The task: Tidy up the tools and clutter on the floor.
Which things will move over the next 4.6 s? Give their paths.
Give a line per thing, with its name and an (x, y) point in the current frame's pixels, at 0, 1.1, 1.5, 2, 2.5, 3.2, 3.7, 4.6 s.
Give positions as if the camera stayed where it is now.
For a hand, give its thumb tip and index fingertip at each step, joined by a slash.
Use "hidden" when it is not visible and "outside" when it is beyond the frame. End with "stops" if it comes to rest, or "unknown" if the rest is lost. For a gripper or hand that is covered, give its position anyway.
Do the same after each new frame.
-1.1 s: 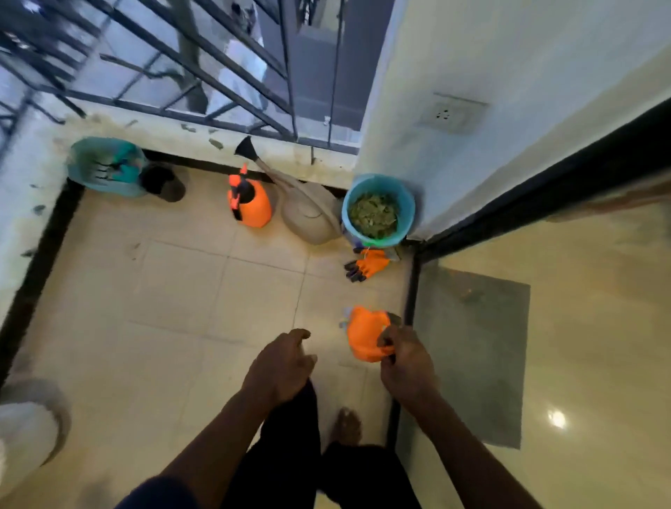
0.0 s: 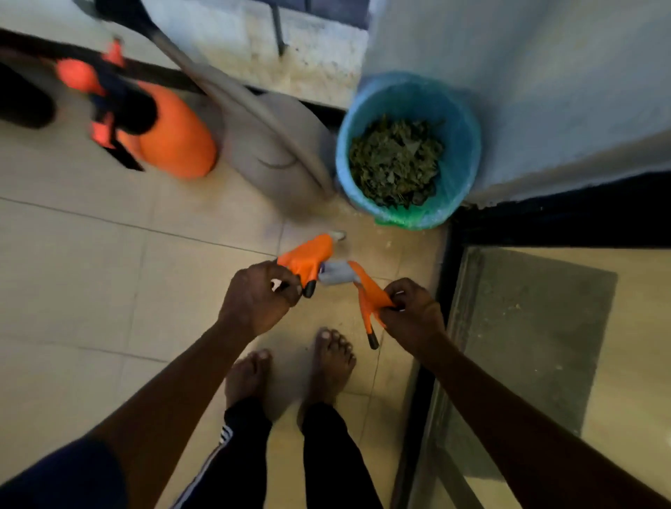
orange gardening glove: (365, 294) outside outside outside outside hidden hidden hidden
orange gardening glove: (307, 258) outside outside outside outside hidden hidden hidden
left hand: (299, 293)/(301, 292) outside outside unknown
right hand: (376, 311)/(380, 301) outside outside outside unknown

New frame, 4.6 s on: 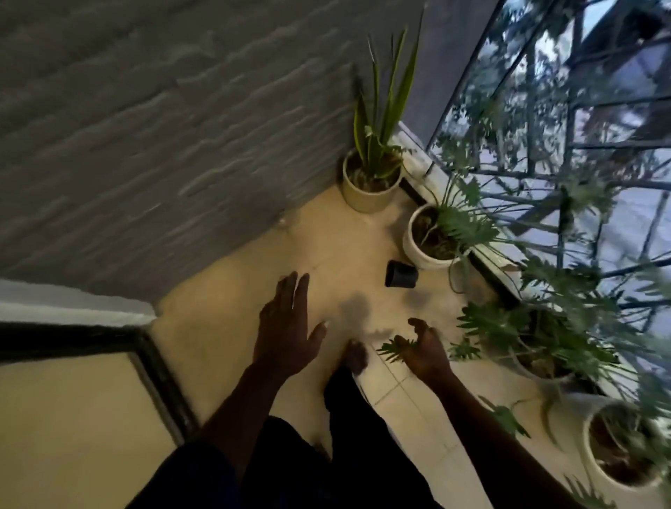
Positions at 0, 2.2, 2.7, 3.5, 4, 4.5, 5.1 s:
small black plastic pot: (401, 275) outside outside hidden outside outside outside
left hand: (325, 325)/(303, 279) outside unknown

